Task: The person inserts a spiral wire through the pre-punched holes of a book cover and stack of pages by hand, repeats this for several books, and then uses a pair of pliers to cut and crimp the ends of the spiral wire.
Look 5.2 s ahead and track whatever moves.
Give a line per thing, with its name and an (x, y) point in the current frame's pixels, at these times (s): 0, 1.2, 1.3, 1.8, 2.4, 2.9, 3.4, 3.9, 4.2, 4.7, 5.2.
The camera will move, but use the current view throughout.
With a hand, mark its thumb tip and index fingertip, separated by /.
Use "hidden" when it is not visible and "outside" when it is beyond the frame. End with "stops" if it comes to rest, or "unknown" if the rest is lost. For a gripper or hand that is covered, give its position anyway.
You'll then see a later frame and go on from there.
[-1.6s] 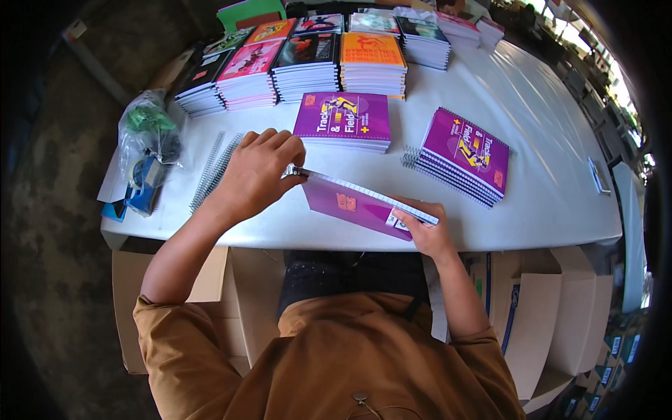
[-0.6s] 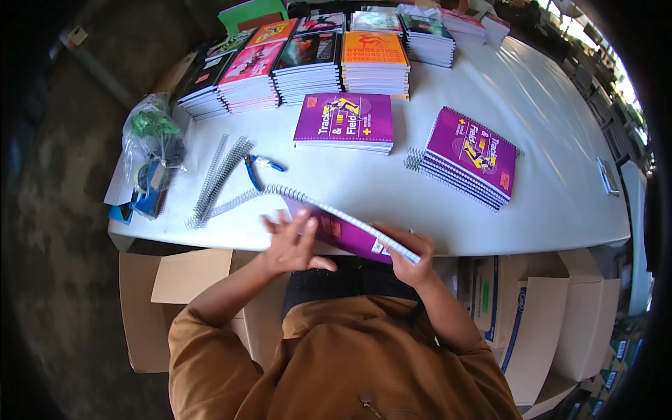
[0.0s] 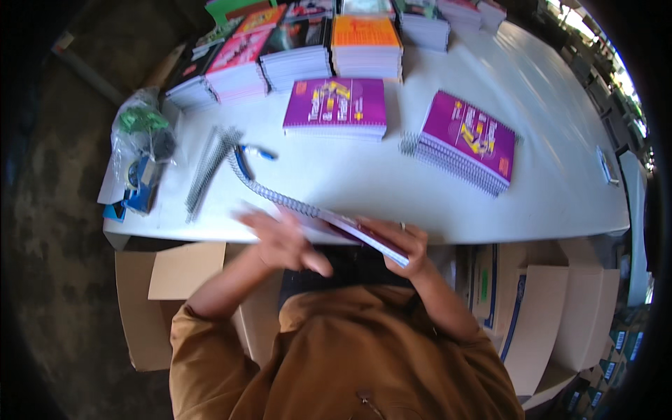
purple Track & Field notebook: (344, 230) (310, 209) (313, 218) (291, 189) (319, 191) (456, 159) (476, 127) (475, 130) (464, 155) (421, 288) (399, 260)
metal spiral coil: (265, 192) (291, 204) (295, 218) (300, 185) (319, 172) (466, 135) (464, 152) (461, 152) (429, 163) (417, 238) (404, 291)
left hand: (330, 260)/(294, 206) (357, 285)/(359, 251) (359, 258)/(347, 232) (384, 235)/(388, 202) (392, 215)/(399, 198) (399, 131)/(404, 102) (421, 121)/(416, 113) (411, 146)/(411, 135) (438, 177)/(442, 184) (409, 296)/(431, 294) (386, 284)/(404, 263)
right hand: (377, 228)/(367, 213) (347, 232)/(340, 214) (340, 236)/(333, 217) (346, 229)/(349, 212) (361, 209)/(361, 196) (495, 172)/(504, 157) (508, 173)/(513, 158) (490, 179)/(502, 161) (463, 212)/(463, 195) (493, 335)/(522, 310) (424, 285)/(432, 264)

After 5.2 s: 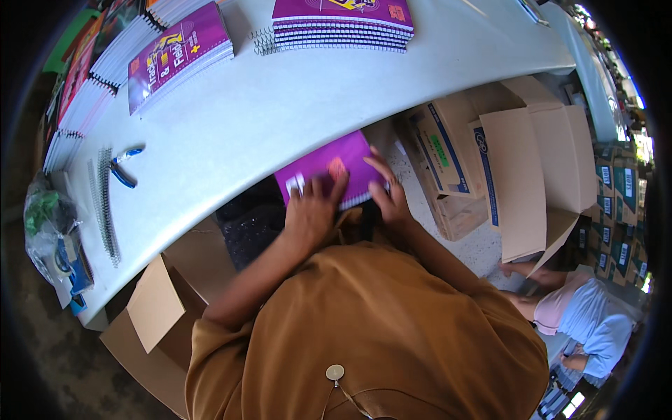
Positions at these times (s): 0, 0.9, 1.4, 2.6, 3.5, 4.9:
purple Track & Field notebook: (328, 171) (326, 99) outside outside outside outside
purple Track & Field notebook: (176, 55) (176, 55) (176, 55) (176, 55) (176, 55) (165, 76)
metal spiral coil: (352, 202) (256, 90) outside outside (342, 24) (332, 26)
left hand: (330, 203)/(337, 172) (289, 103)/(295, 90) outside (286, 4)/outside outside (167, 110)/(167, 88)
right hand: (370, 185)/(367, 158) (380, 113)/(371, 89) (410, 4)/outside (406, 13)/(423, 2) (403, 23)/(406, 11) (302, 76)/(338, 13)

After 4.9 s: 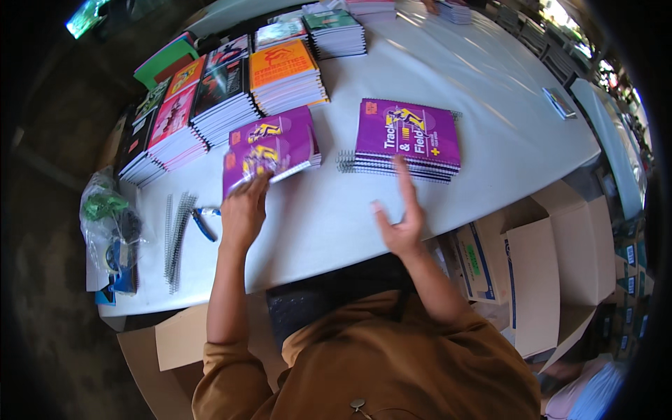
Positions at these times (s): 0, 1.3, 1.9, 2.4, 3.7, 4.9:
purple Track & Field notebook: (262, 163) (296, 238) (296, 230) (295, 236) (284, 266) (291, 279)
metal spiral coil: hidden (173, 233) (203, 239) (204, 238) (197, 258) (217, 269)
left hand: (262, 194)/(265, 176) (174, 230)/(170, 233) (214, 232)/(226, 243) (212, 222)/(228, 244) (268, 276)/(208, 247) (294, 297)/(226, 279)
right hand: (373, 204)/(405, 160) (335, 231)/(325, 211) (335, 223)/(327, 206) (334, 226)/(321, 212) (329, 256)/(311, 247) (321, 278)/(309, 265)

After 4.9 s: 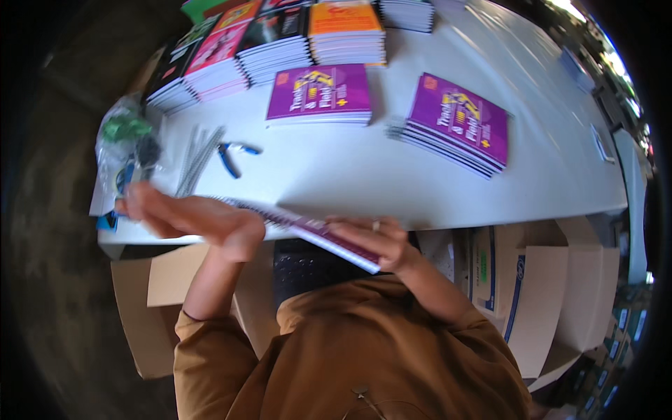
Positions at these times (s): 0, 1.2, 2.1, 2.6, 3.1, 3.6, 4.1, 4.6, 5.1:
purple Track & Field notebook: (315, 233) (313, 206) (312, 189) (374, 133) (462, 110) (458, 116) stops
purple Track & Field notebook: (318, 91) (318, 91) (318, 91) (318, 91) (318, 91) (318, 91) (325, 198) (355, 182) (355, 185)
metal spiral coil: (236, 206) (302, 197) (316, 166) (401, 93) (474, 90) (469, 93) (465, 87) stops
left hand: (311, 254)/(245, 218) (376, 266)/(357, 200) (390, 208)/(396, 179) (360, 117)/(312, 73) (456, 126)/(447, 111) (390, 100)/(387, 86) (288, 193)/(293, 182) (195, 159)/(187, 162) (193, 160)/(185, 164)
right hand: (344, 240)/(337, 223) (335, 227)/(330, 201) (358, 199)/(359, 184) (457, 160)/(462, 134) (512, 146)/(504, 137) (504, 146)/(506, 152) (352, 215)/(345, 186) (394, 190)/(391, 175) (390, 193)/(389, 176)

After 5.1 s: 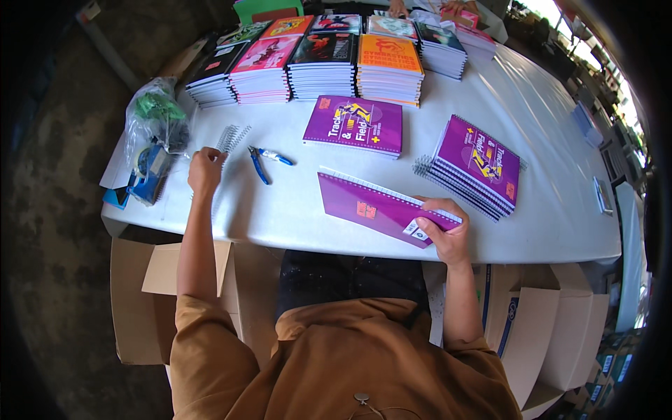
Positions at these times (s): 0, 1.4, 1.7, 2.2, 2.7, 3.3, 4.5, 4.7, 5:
purple Track & Field notebook: (380, 209) (381, 204) (378, 208) (370, 215) (370, 222) (350, 244) (348, 242) (353, 231) (341, 218)
metal spiral coil: (223, 163) (287, 175) (287, 166) (296, 181) (295, 179) (267, 201) (284, 198) (303, 197) (302, 193)
left hand: (225, 153)/(215, 156) (305, 169)/(303, 178) (305, 167)/(298, 173) (311, 178)/(314, 160) (324, 198)/(308, 143) (316, 238)/(256, 186) (342, 252)/(298, 188) (359, 277)/(347, 241) (366, 300)/(362, 237)
right hand: (418, 220)/(420, 205) (418, 215)/(418, 200) (417, 220)/(415, 207) (403, 229)/(399, 213) (404, 231)/(396, 216) (382, 251)/(378, 234) (376, 249)/(372, 232) (374, 245)/(374, 225) (370, 246)/(369, 226)

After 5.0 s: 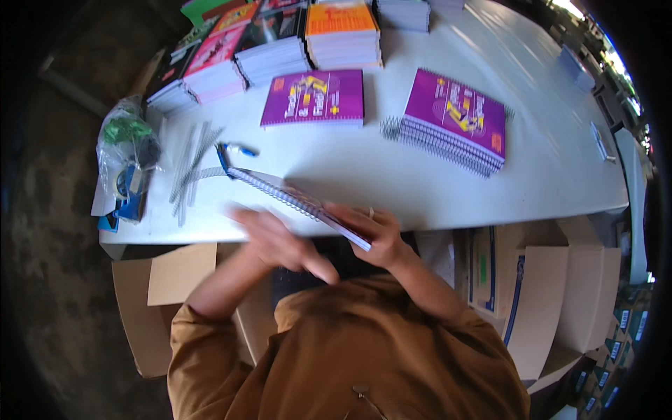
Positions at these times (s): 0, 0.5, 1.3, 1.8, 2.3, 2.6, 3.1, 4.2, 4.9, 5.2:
purple Track & Field notebook: (301, 204) (301, 189) (326, 202) (456, 108) stops
purple Track & Field notebook: (314, 98) (314, 98) (314, 98) (314, 98) (321, 209) (349, 190) (368, 181) (359, 185) (357, 188) (354, 193)
metal spiral coil: (257, 185) (286, 178) (305, 183) (445, 132) stops
metal spiral coil: hidden hidden hidden hidden hidden (188, 161) (218, 160) (244, 179) (260, 156) (246, 155)
left hand: (347, 284)/(321, 221) (350, 273)/(350, 227) (382, 211)/(392, 168) (403, 122)/(407, 97) (303, 231)/(314, 216) (199, 156)/(190, 155) (220, 160)/(235, 145) (270, 137)/(269, 169) (276, 167)/(280, 139) (280, 167)/(280, 148)
right hand: (340, 227)/(330, 208) (332, 224)/(328, 198) (368, 207)/(363, 188) (501, 179)/(505, 142) (352, 234)/(341, 195) (391, 200)/(387, 185) (403, 192)/(401, 172) (398, 195)/(392, 179) (393, 197)/(385, 182) (390, 203)/(378, 186)

